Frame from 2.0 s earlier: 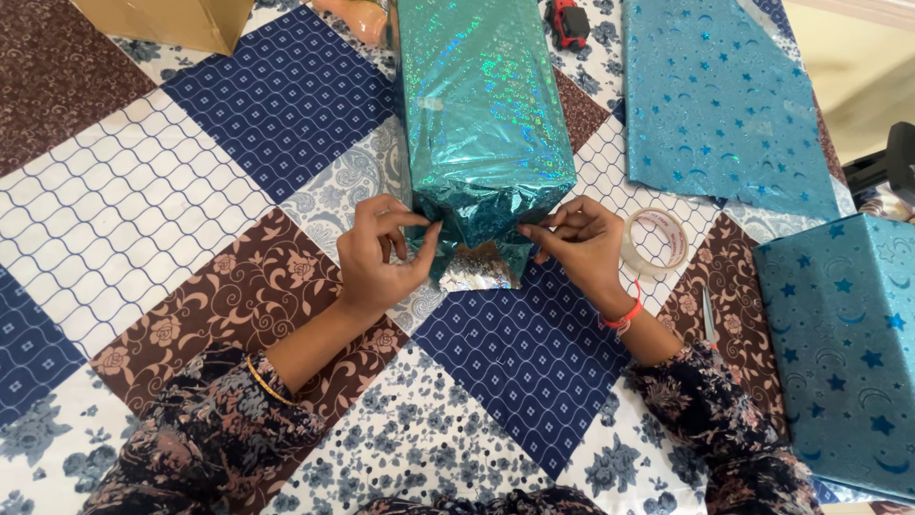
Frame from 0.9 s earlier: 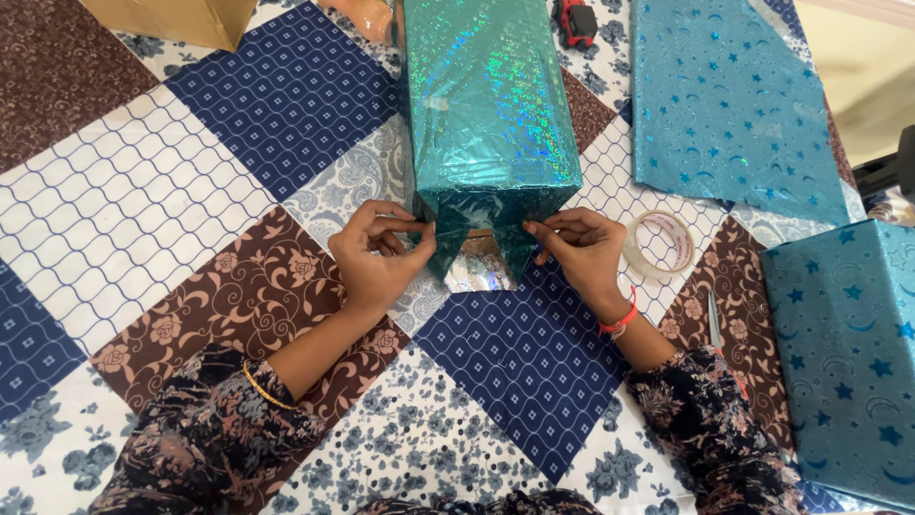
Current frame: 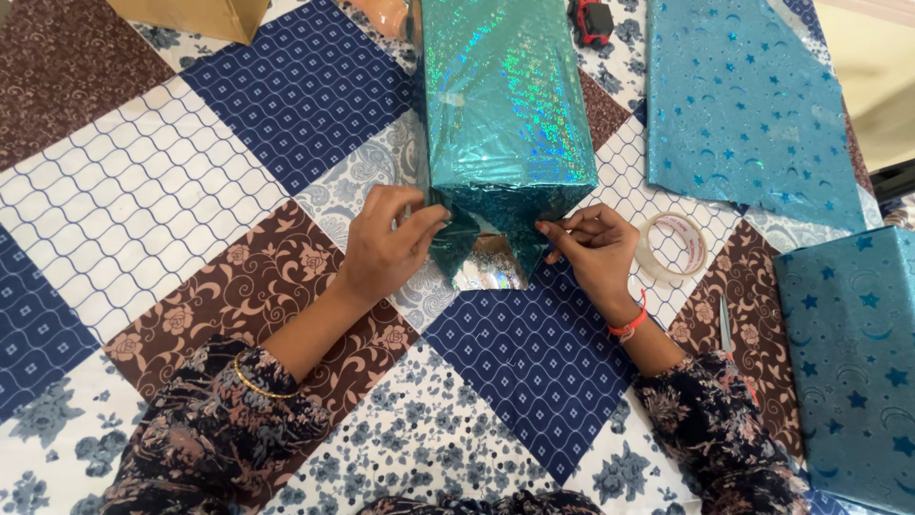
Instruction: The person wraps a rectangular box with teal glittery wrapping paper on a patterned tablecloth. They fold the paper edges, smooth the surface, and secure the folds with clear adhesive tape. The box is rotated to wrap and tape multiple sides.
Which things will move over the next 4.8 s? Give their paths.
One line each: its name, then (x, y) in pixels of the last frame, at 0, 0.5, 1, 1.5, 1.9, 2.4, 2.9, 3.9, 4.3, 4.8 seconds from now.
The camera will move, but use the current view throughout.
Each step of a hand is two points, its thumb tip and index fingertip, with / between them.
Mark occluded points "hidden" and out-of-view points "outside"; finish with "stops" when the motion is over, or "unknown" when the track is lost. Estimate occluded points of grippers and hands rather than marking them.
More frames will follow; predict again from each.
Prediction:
left hand: (446, 225)/(439, 214) (443, 227)/(443, 215) (451, 244)/(444, 211) (436, 255)/(441, 212) (454, 269)/(435, 212) (454, 303)/(444, 223) (455, 294)/(443, 222) (446, 274)/(445, 224) stops
right hand: (552, 228)/(566, 226) (551, 227)/(555, 223) (549, 236)/(551, 225) (564, 278)/(559, 269) (552, 285)/(535, 273) (536, 289)/(538, 283) (535, 292)/(537, 283) (545, 248)/(552, 249) (546, 249)/(550, 241) (545, 245)/(549, 232)

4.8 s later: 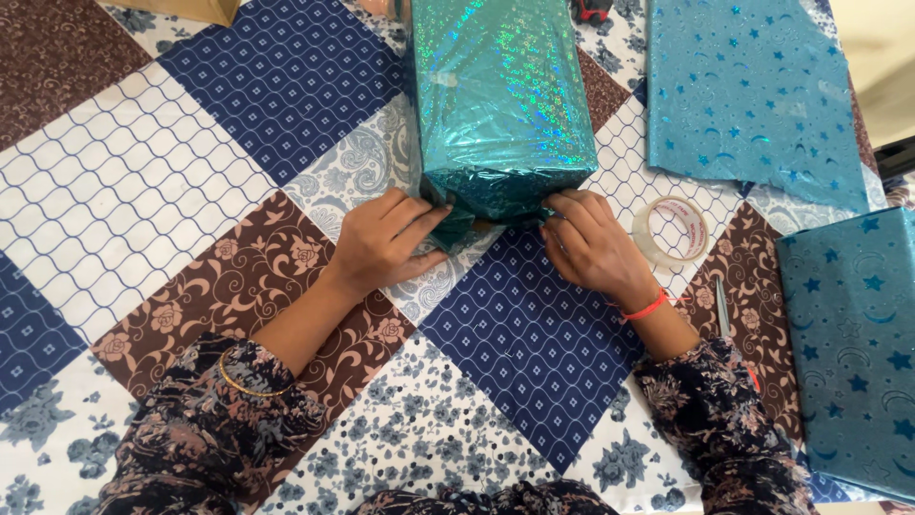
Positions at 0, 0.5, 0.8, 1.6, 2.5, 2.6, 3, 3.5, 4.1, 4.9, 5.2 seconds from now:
left hand: (438, 257)/(443, 211) (472, 249)/(491, 221) (469, 239)/(480, 225) (428, 210)/(442, 210) (426, 206)/(431, 204) (425, 215)/(436, 201) (451, 246)/(430, 209) (444, 243)/(429, 206) (447, 218)/(433, 211) (451, 212)/(439, 207) (452, 211)/(440, 208)
right hand: (545, 230)/(548, 217) (543, 231)/(548, 218) (544, 231)/(547, 217) (543, 231)/(549, 220) (543, 226)/(550, 218) (544, 226)/(550, 218) (543, 224)/(549, 218) (543, 208)/(551, 208) (548, 202)/(555, 194) (550, 198)/(565, 195) (548, 202)/(570, 201)

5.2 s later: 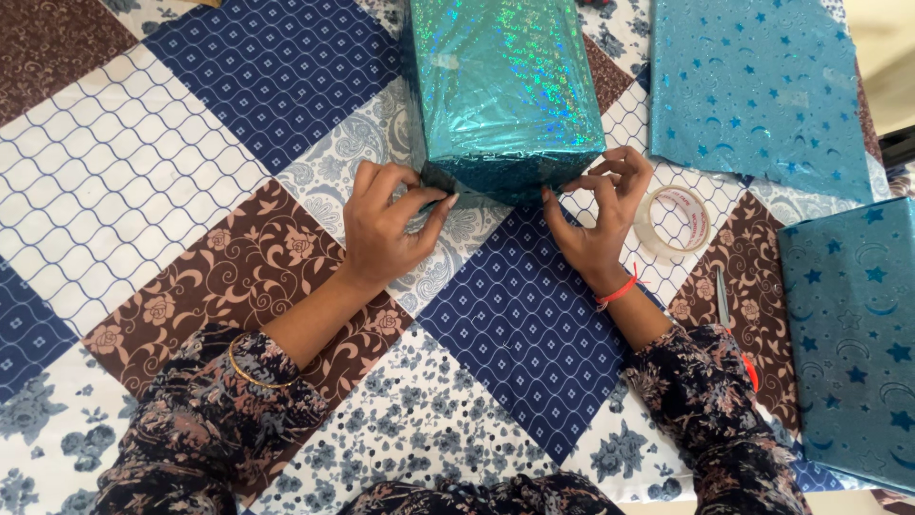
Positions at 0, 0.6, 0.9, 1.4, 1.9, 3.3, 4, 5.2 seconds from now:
box wrapped in teal glittery paper: (505, 70) (504, 68) (497, 60) (498, 58) (504, 61) (500, 66) (506, 65) (506, 50)
left hand: (452, 200)/(439, 197) (452, 203)/(437, 197) (454, 217)/(441, 198) (454, 213)/(449, 196) (457, 227)/(441, 220) (447, 218)/(434, 193) (444, 209)/(433, 196) (437, 206)/(432, 205)

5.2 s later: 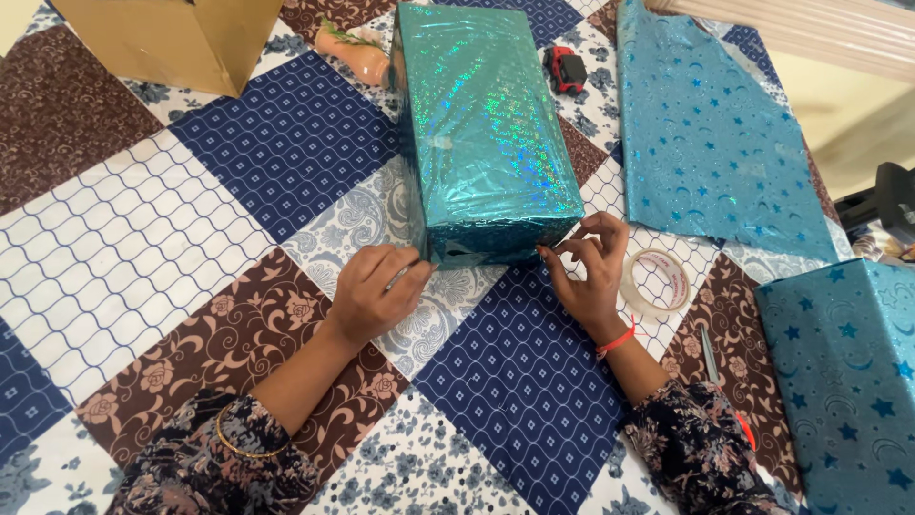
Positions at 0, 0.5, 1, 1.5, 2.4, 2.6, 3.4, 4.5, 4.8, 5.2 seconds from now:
small piece of clear tape: hidden hidden hidden hidden hidden hidden (620, 265) (449, 259) (450, 264) (447, 270)
right hand: (544, 248)/(561, 248) (540, 250)/(555, 251) (538, 252)/(550, 256) (536, 257)/(548, 265) (623, 276)/(635, 256) (622, 281)/(624, 266) (645, 261)/(632, 259) (461, 263)/(465, 251) (466, 269)/(464, 252) (465, 281)/(462, 254)

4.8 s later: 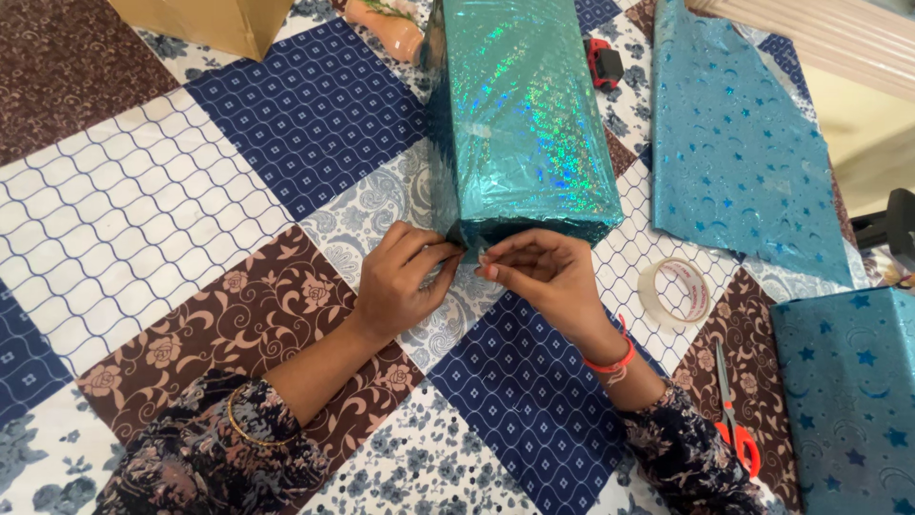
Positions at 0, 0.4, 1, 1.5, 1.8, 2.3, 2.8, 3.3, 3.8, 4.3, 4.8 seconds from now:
box wrapped in teal glittery paper: (523, 126) (526, 128) (524, 130) (524, 129) (526, 132) (525, 130) (526, 131) (525, 131) (526, 134) (525, 137) (527, 144)
small piece of clear tape: (478, 265) (474, 270) (470, 277) (470, 282) (471, 281) (475, 285) (473, 287) (473, 289) (477, 286) (485, 297) (498, 308)
left hand: (456, 259)/(455, 249) (454, 262)/(453, 255) (444, 296)/(460, 251) (453, 288)/(466, 272) (461, 285)/(463, 260) (465, 291)/(462, 283) (458, 288)/(456, 286) (455, 294)/(456, 290) (459, 291)/(459, 288) (470, 301)/(465, 295) (480, 300)/(462, 310)
right hand: (494, 271)/(494, 253) (492, 284)/(491, 255) (490, 289)/(491, 264) (488, 289)/(509, 275) (490, 289)/(511, 277) (492, 290)/(516, 278) (492, 290)/(519, 277) (496, 289)/(536, 274) (496, 290)/(541, 275) (504, 305)/(540, 284) (522, 311)/(560, 290)

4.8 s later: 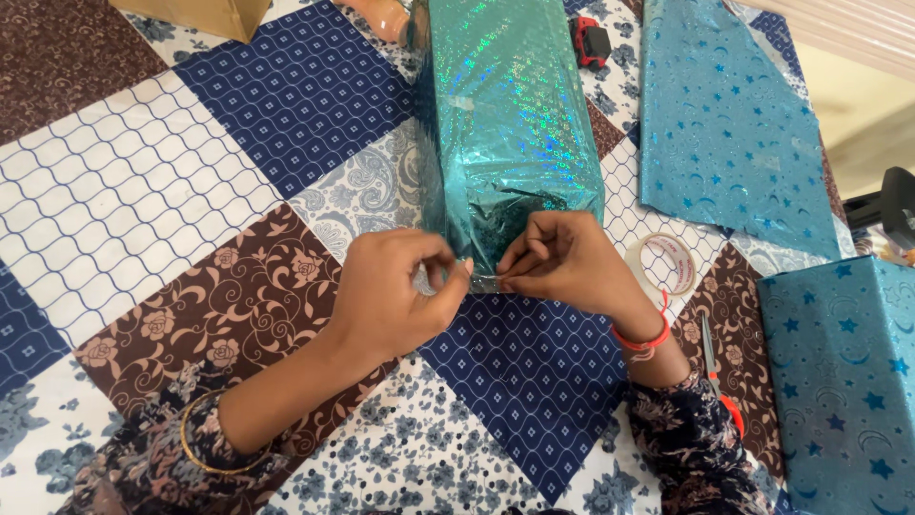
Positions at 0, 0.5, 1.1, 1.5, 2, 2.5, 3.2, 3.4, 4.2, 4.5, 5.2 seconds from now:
left hand: (466, 267)/(448, 278) (480, 265)/(479, 257) (483, 260)/(453, 257) (474, 243)/(444, 258) (483, 252)/(425, 244) (480, 264)/(479, 231) (486, 259)/(487, 243) (480, 253)/(480, 232) (466, 249)/(438, 227) (466, 260)/(450, 248) (466, 271)/(474, 256)
right hand: (509, 281)/(546, 258) (518, 288)/(561, 257) (511, 302)/(551, 276) (506, 284)/(553, 275) (503, 283)/(539, 270) (521, 270)/(566, 260) (513, 271)/(549, 270) (509, 273)/(543, 264) (507, 271)/(558, 252) (505, 281)/(554, 253) (503, 294)/(555, 263)

